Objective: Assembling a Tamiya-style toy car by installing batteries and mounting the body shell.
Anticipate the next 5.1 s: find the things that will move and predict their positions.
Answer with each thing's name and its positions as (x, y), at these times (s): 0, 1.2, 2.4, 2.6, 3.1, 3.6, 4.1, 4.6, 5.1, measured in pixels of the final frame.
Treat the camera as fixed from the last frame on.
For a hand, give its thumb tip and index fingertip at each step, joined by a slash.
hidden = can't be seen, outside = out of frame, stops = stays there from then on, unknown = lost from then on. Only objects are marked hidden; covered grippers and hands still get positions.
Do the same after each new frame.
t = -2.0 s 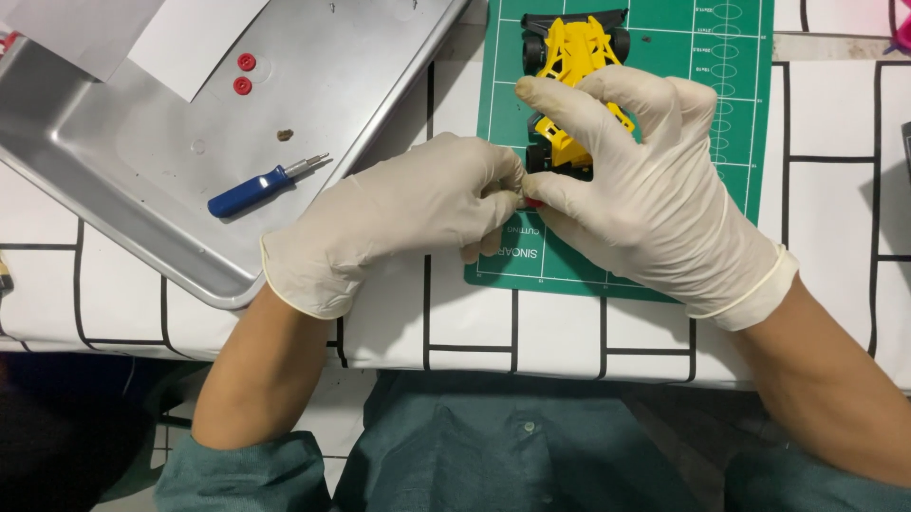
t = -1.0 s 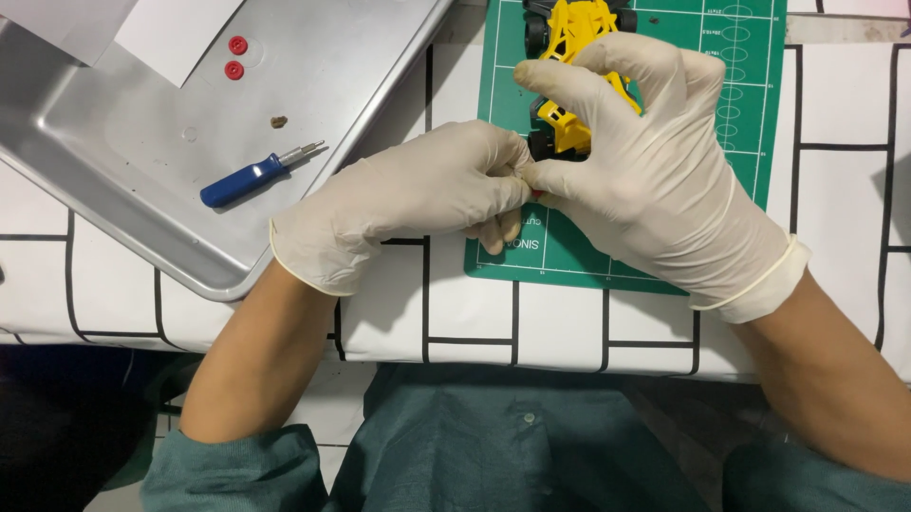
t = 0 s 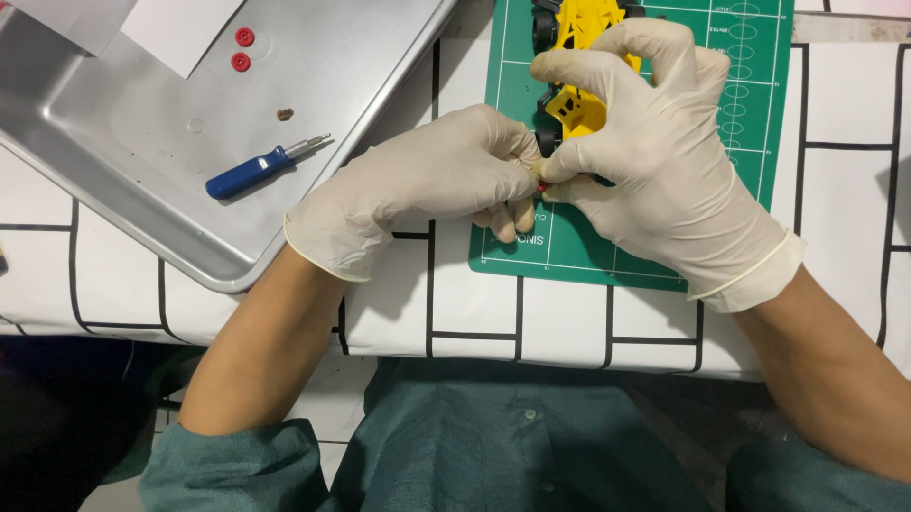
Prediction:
left hand: (525, 186)/(534, 200) (533, 178)/(525, 199) (536, 174)/(524, 205) (532, 173)/(526, 202) (532, 173)/(530, 203) (523, 177)/(521, 201) (515, 182)/(525, 210) (512, 179)/(521, 208) (493, 156)/(490, 199)
right hand: (538, 187)/(533, 103) (569, 150)/(567, 62) (545, 155)/(560, 158) (539, 151)/(556, 157) (524, 149)/(540, 167) (522, 155)/(538, 156) (530, 140)/(540, 160) (526, 142)/(538, 158) (597, 94)/(586, 121)

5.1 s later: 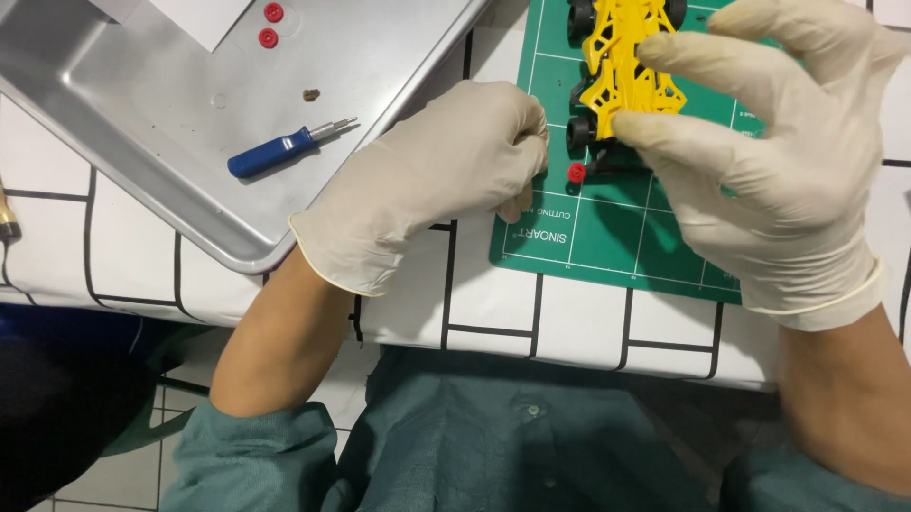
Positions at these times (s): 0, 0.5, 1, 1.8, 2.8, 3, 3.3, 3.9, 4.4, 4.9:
small red roller: (268, 38) (270, 34) (271, 31) hidden outside outside outside outside stops
left hand: (523, 147)/(516, 191) (352, 26)/(367, 32) (266, 50)/(267, 11) (475, 25)/(479, 1) outside outside outside outside outside outside
right hand: (636, 90)/(623, 117) (714, 60)/(700, 75) (716, 64)/(699, 64) (779, 13)/(775, 18) outside outside outside outside outside outside

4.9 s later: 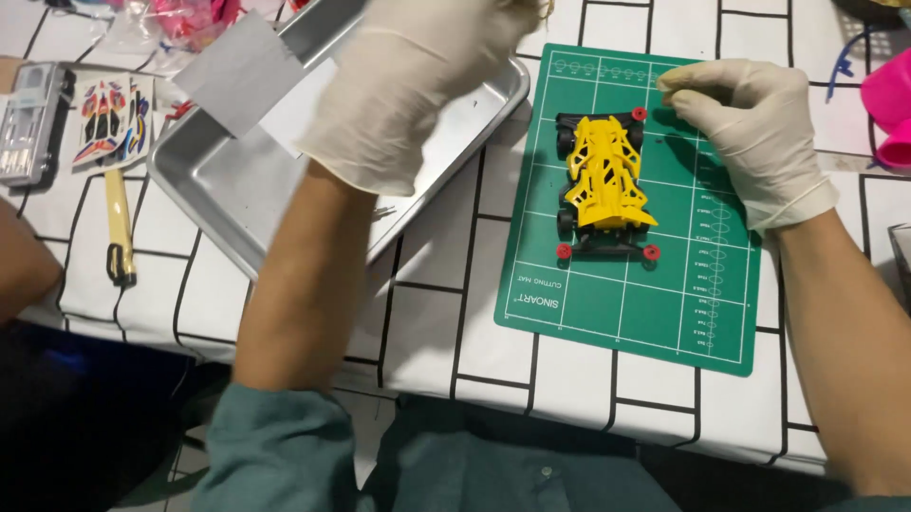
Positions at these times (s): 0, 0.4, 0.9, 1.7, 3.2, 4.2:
left hand: outside/(516, 23) (334, 127)/(346, 119) (387, 102)/(392, 93) (573, 76)/(571, 49) (526, 127)/(528, 96) (553, 106)/(536, 61)
right hand: (671, 96)/(666, 76) (674, 97)/(668, 78) (675, 95)/(668, 78) (581, 82)/(579, 61) (563, 118)/(555, 107) (565, 119)/(558, 105)

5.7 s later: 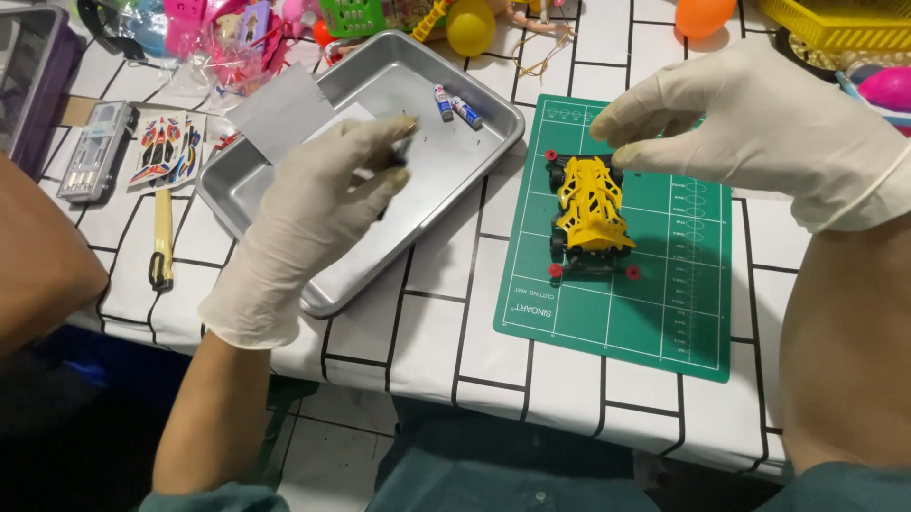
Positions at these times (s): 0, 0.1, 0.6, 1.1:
blue-handled screwdriver: (393, 174) (461, 121) (657, 84) (745, 99)
left hand: (405, 178)/(415, 134) (470, 136)/(480, 90) (574, 85)/(595, 49) (483, 109)/(491, 102)
right hand: (619, 162)/(602, 138) (612, 165)/(592, 127) (651, 111)/(632, 64) (743, 107)/(700, 95)

